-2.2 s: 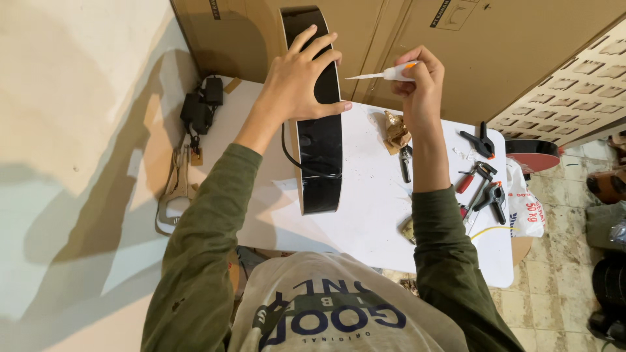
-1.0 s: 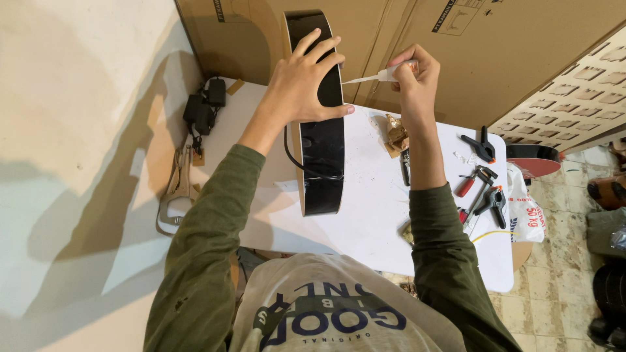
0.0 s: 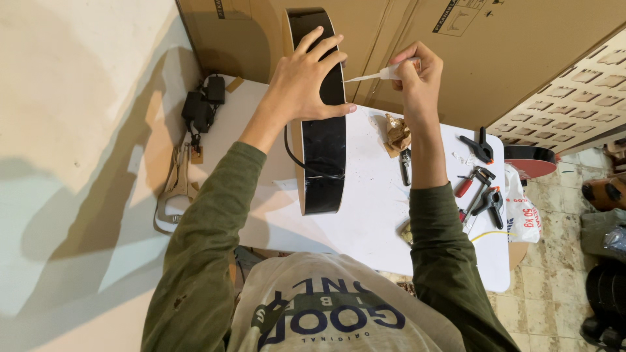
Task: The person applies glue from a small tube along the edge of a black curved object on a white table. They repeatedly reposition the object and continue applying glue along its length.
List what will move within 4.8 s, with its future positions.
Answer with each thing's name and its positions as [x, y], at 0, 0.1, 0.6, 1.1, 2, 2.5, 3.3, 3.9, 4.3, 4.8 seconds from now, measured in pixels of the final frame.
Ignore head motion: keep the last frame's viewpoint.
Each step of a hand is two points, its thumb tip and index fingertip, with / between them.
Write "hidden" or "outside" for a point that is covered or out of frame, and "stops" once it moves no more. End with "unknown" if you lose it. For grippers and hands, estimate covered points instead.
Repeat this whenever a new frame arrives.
small white glue bottle with long nozzle: [394, 71] [394, 71] [395, 70] [395, 70] [401, 71] [397, 73] [397, 70] [424, 71] [399, 89] [363, 99]
left hand: [356, 109]/[344, 61] [356, 110]/[343, 60] [357, 110]/[343, 61] [356, 110]/[344, 62] [358, 111]/[345, 62] [358, 110]/[346, 61] [356, 110]/[344, 62] [356, 108]/[343, 65] [355, 94]/[343, 66] [352, 90]/[342, 67]
right hand: [401, 70]/[395, 68] [402, 70]/[395, 68] [402, 67]/[396, 66] [402, 66]/[396, 66] [410, 71]/[406, 68] [404, 72]/[400, 70] [404, 67]/[398, 66] [428, 72]/[428, 69] [400, 90]/[406, 92] [344, 123]/[355, 106]

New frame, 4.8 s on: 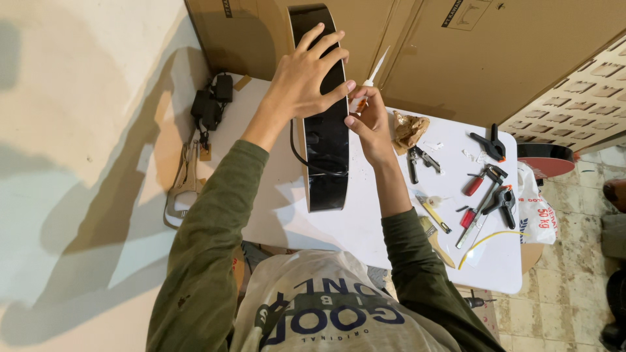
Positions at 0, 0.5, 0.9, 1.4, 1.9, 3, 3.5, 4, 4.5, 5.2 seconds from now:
round black light box with cable: [324, 113] [324, 114] [322, 113] [315, 117] [321, 121] [325, 117] [338, 115] [345, 116] [344, 121] [340, 124]
small white glue bottle with long nozzle: [365, 93] [364, 92] [360, 89] [352, 95] [368, 98] [351, 205] [392, 180] [392, 54] [381, 54] [367, 52]
left hand: [355, 83]/[345, 61] [355, 84]/[346, 60] [352, 85]/[342, 57] [348, 91]/[338, 66] [350, 94]/[354, 51] [365, 173]/[358, 116] [355, 112]/[347, 96] [367, 114]/[366, 65] [374, 107]/[372, 48] [372, 112]/[363, 47]
right hand: [346, 117]/[358, 100] [349, 121]/[358, 96] [346, 117]/[353, 91] [339, 127]/[345, 99] [357, 112]/[355, 94] [322, 219]/[335, 203] [379, 184]/[375, 170] [372, 58]/[368, 35] [366, 60]/[357, 41] [354, 61]/[342, 42]

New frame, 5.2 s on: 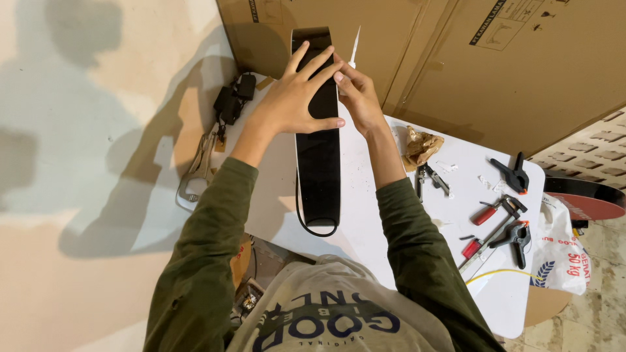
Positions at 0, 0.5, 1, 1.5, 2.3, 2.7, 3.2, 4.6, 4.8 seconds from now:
round black light box with cable: [317, 133] [339, 133] [338, 132] [339, 133] [333, 129] [326, 128] [331, 124] stops
small white glue bottle with long nozzle: [351, 66] [369, 67] [372, 73] [370, 79] [375, 71] [357, 77] [365, 75] stops
left hand: [344, 125]/[342, 61] [370, 121]/[359, 58] [368, 123]/[362, 60] [368, 126]/[362, 60] [359, 120]/[353, 57] [351, 112]/[342, 57] [356, 114]/[352, 53] [365, 119]/[354, 67] [364, 115]/[352, 66]
right hand: [335, 74]/[331, 55] [359, 72]/[348, 53] [360, 90]/[354, 55] [365, 100]/[356, 55] [354, 90]/[357, 54] [344, 85]/[341, 65] [351, 81]/[349, 62] [351, 84]/[348, 67] [352, 84]/[348, 67]

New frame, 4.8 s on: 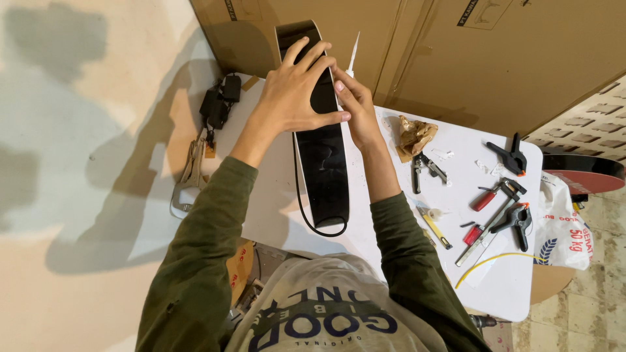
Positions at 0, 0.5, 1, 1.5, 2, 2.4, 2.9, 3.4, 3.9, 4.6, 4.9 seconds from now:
left hand: [350, 116]/[334, 65] [351, 117]/[335, 66] [342, 114]/[326, 64] [346, 112]/[331, 63] [347, 115]/[331, 66] [347, 117]/[330, 68] [342, 119]/[325, 70] [338, 117]/[326, 71] [338, 118]/[328, 75] stops
right hand: [335, 83]/[331, 64] [336, 84]/[331, 65] [327, 81]/[323, 65] [331, 82]/[327, 65] [333, 88]/[327, 67] [332, 90]/[327, 68] [326, 92]/[323, 70] [331, 93]/[321, 72] [327, 98]/[321, 72] stops

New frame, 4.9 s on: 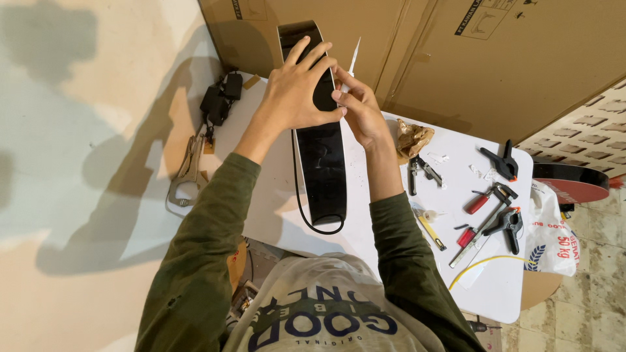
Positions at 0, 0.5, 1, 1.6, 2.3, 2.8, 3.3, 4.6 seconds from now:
small white glue bottle with long nozzle: [349, 77] [347, 78] [343, 79] [342, 78] [375, 78] [374, 71] [351, 77] [348, 72]
right hand: [333, 94]/[330, 66] [332, 93]/[327, 67] [331, 92]/[323, 69] [330, 92]/[323, 79] [368, 73]/[357, 68] [360, 73]/[351, 71] [334, 87]/[337, 58] [329, 81]/[338, 59]

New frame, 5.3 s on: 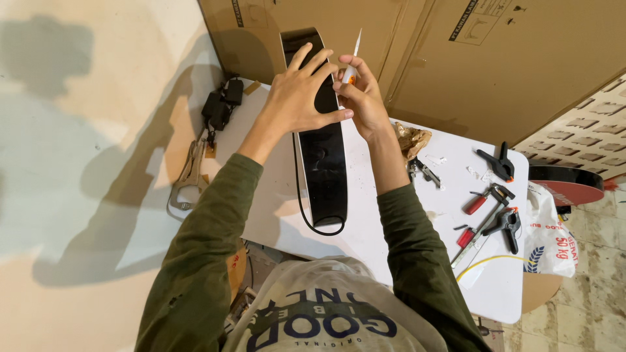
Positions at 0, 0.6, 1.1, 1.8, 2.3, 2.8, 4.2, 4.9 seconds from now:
small white glue bottle with long nozzle: [350, 73] [352, 71] [391, 70] [385, 77] [384, 76] [385, 75] [388, 77] [378, 69]
right hand: [335, 84]/[342, 60] [338, 81]/[342, 59] [384, 67]/[383, 61] [391, 76]/[381, 77] [389, 76]/[378, 75] [388, 74]/[378, 75] [393, 76]/[382, 76] [357, 81]/[362, 56]

